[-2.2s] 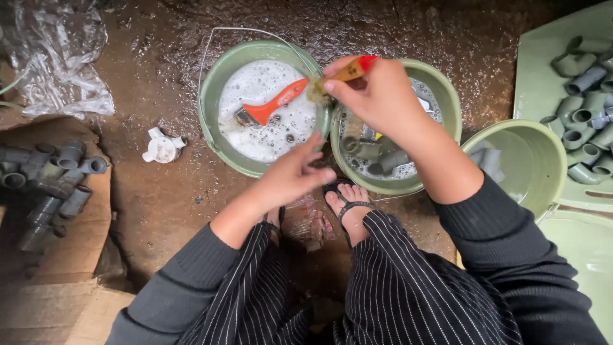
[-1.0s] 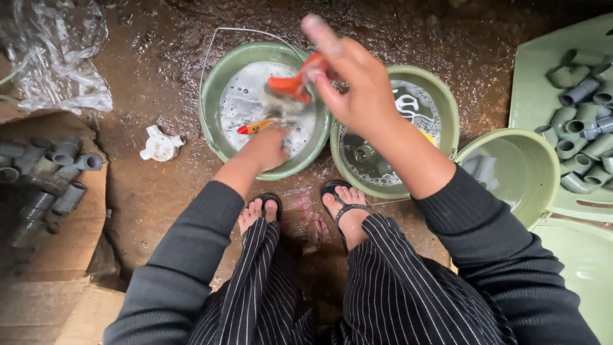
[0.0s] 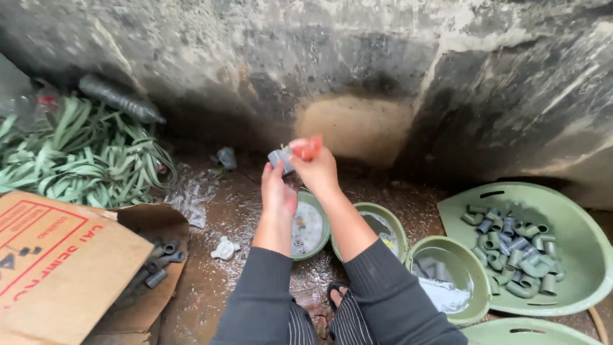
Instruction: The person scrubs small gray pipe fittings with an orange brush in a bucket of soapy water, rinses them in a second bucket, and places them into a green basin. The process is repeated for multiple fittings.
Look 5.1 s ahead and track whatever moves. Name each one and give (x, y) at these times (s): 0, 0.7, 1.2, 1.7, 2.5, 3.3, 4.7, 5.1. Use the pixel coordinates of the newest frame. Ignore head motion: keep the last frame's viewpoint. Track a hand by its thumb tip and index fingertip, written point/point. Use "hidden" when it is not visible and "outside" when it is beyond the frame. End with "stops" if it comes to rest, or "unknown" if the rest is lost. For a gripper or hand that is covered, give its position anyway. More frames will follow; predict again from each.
wide orange-handled paintbrush: (305, 150) (324, 144) (321, 146) (310, 153) (324, 142) (306, 152) (303, 154) (288, 173)
blue-gray pipe fitting: (281, 160) (290, 161) (290, 161) (284, 165) (292, 160) (277, 165) (282, 168) (270, 169)
left hand: (279, 157)/(273, 156) (287, 154)/(284, 157) (280, 155)/(289, 159) (278, 148)/(285, 155) (282, 149)/(291, 148) (263, 154)/(280, 158) (264, 150)/(282, 155) (256, 154)/(275, 157)
right hand: (289, 157)/(294, 147) (300, 148)/(308, 136) (300, 157)/(308, 144) (287, 167)/(294, 153) (299, 143)/(305, 136) (281, 162)/(285, 148) (281, 161)/(286, 146) (280, 186)/(271, 172)

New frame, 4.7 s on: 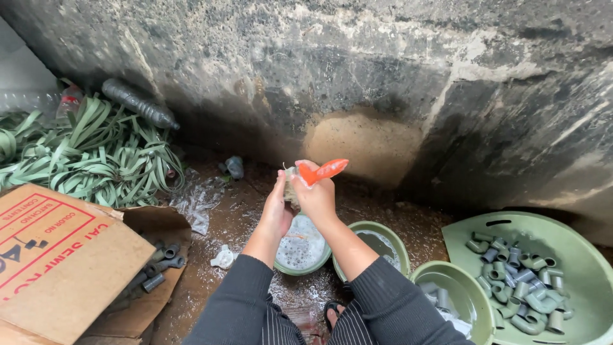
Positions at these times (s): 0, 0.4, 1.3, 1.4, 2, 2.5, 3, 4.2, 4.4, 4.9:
wide orange-handled paintbrush: (315, 174) (298, 194) (313, 176) (318, 184) (297, 238) stops
small wooden paintbrush with red tip: hidden hidden hidden hidden hidden (305, 165) (312, 175) (298, 198) (292, 201) (313, 171)
blue-gray pipe fitting: (290, 187) (277, 187) (282, 195) (279, 193) (298, 213) (272, 195) (284, 182) (276, 177) (277, 185) (278, 192)
left hand: (274, 166)/(291, 173) (265, 170)/(283, 174) (266, 182)/(283, 186) (262, 178)/(279, 183) (277, 185)/(300, 189) (247, 189)/(266, 182) (264, 181)/(280, 177) (261, 176)/(284, 170) (257, 178)/(280, 179) (261, 175)/(282, 193)
right hand: (291, 179)/(297, 164) (288, 206)/(280, 191) (302, 188)/(303, 174) (306, 195)/(312, 188) (282, 210)/(284, 206) (301, 154)/(310, 154) (316, 166)/(318, 164) (284, 192)/(277, 191) (279, 192)/(271, 190) (299, 168)/(299, 167)

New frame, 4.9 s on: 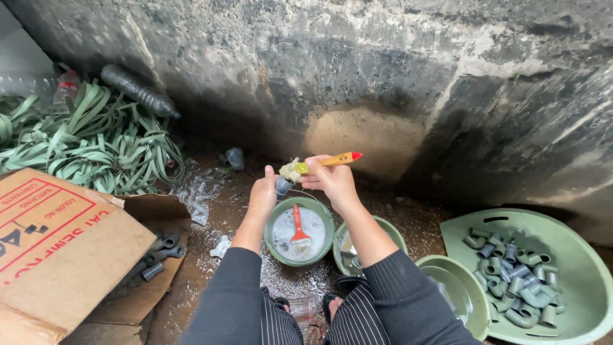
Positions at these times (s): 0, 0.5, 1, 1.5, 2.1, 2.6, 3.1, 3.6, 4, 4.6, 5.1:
small wooden paintbrush with red tip: (323, 163) (309, 176) (348, 157) (298, 185) (309, 197) (311, 216) (324, 227) (326, 231) (323, 224) (329, 201) (314, 214)
blue-gray pipe fitting: (282, 185) (285, 197) (283, 185) (238, 210) (281, 192) (281, 192) (283, 188) (281, 192) (286, 203) (282, 217) (287, 225)
left hand: (269, 166)/(290, 185) (296, 172)/(301, 198) (274, 172)/(284, 190) (262, 167)/(283, 176) (240, 208)/(237, 209) (256, 211)/(261, 202) (273, 183)/(280, 194) (280, 183)/(279, 191) (279, 205)/(287, 202) (284, 208)/(291, 205) (289, 212)/(294, 207)
right hand: (309, 160)/(308, 159) (290, 193)/(285, 183) (340, 152)/(337, 154) (287, 195)/(286, 189) (309, 211)/(315, 209) (313, 222)/(318, 224) (320, 232)/(316, 232) (323, 235)/(320, 233) (318, 228)/(319, 232) (322, 198)/(323, 198) (304, 213)/(305, 213)

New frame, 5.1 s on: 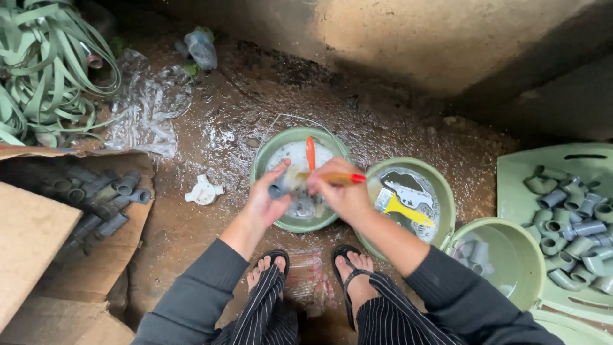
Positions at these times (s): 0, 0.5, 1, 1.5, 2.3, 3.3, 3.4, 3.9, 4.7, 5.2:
wide orange-handled paintbrush: (312, 168) (312, 168) (312, 168) (315, 195) (333, 174) (344, 175) (334, 194) (346, 168) (330, 186) (317, 182)
small wooden paintbrush with red tip: (326, 178) (343, 145) (327, 156) (342, 147) hidden hidden hidden hidden hidden hidden
greenish-gray pipe fitting: hidden hidden hidden hidden (297, 182) (305, 187) (299, 195) (301, 190) (292, 197) (285, 190)
left hand: (284, 173)/(293, 158) (310, 199)/(308, 201) (287, 204)/(287, 202) (282, 191)/(284, 191) (288, 162)/(295, 157) (300, 160)/(311, 167) (294, 163)/(303, 173) (285, 166)/(306, 177) (266, 172)/(301, 180) (264, 168)/(289, 194)
right hand: (308, 179)/(311, 179) (338, 149)/(334, 143) (302, 190)/(314, 171) (310, 189)/(317, 201) (310, 190)/(313, 197) (321, 166)/(317, 165) (305, 190)/(303, 187) (326, 161)/(325, 160) (308, 180)/(304, 182) (285, 177)/(292, 178)

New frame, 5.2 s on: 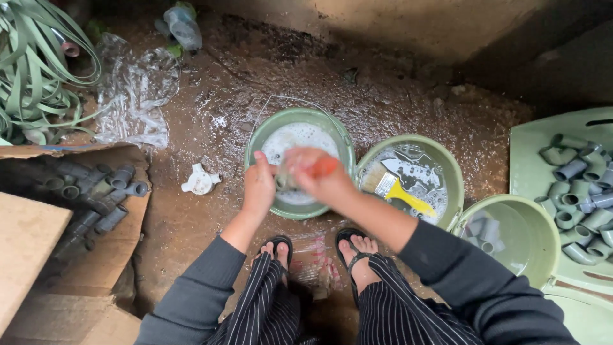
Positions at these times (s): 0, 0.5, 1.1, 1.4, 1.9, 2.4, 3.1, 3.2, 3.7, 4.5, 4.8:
wide orange-handled paintbrush: (312, 170) (302, 164) stops
small wooden paintbrush with red tip: hidden (293, 156) (309, 182) (309, 180) (317, 175) (321, 152) (305, 181) (321, 169) (311, 178) (305, 171) (302, 170)
greenish-gray pipe fitting: (282, 177) (274, 181) (281, 183) (281, 172) (287, 170) (271, 163) (282, 182) (281, 181) (283, 177) (278, 162) (269, 153)
left hand: (257, 156)/(286, 181) (241, 156)/(282, 174) (263, 150)/(285, 173) (277, 143)/(285, 173) (284, 138)/(294, 173) (253, 138)/(289, 153) (274, 156)/(295, 179) (272, 160)/(289, 184) (272, 156)/(283, 181) (270, 149)/(296, 148) (272, 148)/(280, 138)
right hand: (279, 165)/(286, 166) (288, 190)/(288, 177) (314, 186)/(311, 185) (321, 191)/(316, 187) (325, 177)/(318, 176) (337, 164)/(322, 148) (322, 182)/(310, 181) (330, 172)/(318, 170) (321, 184)/(312, 182) (325, 181)/(320, 175) (315, 187)/(305, 168)

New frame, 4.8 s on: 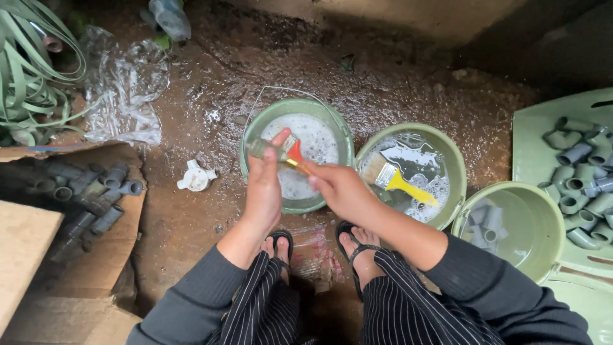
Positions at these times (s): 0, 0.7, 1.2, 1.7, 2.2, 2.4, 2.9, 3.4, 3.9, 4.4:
wide orange-handled paintbrush: (296, 154) (296, 154) (296, 154) (296, 154) (299, 159) (309, 137) (318, 149) (359, 133) (341, 163) (358, 164)
small wooden paintbrush with red tip: (298, 166) (312, 155) (304, 166) (341, 123) (329, 159) (324, 172) hidden hidden hidden hidden
greenish-gray pipe fitting: (262, 149) (259, 150) (275, 159) (312, 179) hidden hidden hidden hidden hidden hidden
left hand: (265, 145)/(274, 133) (242, 142)/(274, 139) (272, 156)/(279, 145) (317, 186)/(317, 166) (280, 185)/(280, 182) (291, 180)/(291, 171) (289, 173)/(289, 177) (300, 174)/(290, 138) (286, 158)/(292, 139) (290, 164)/(306, 147)
right hand: (312, 183)/(301, 164) (328, 170)/(318, 159) (312, 179)/(304, 171) (350, 135)/(347, 129) (313, 178)/(308, 174) (324, 144)/(317, 138) (319, 160)/(312, 146) (365, 119)/(368, 111) (306, 166)/(315, 145) (337, 153)/(350, 140)

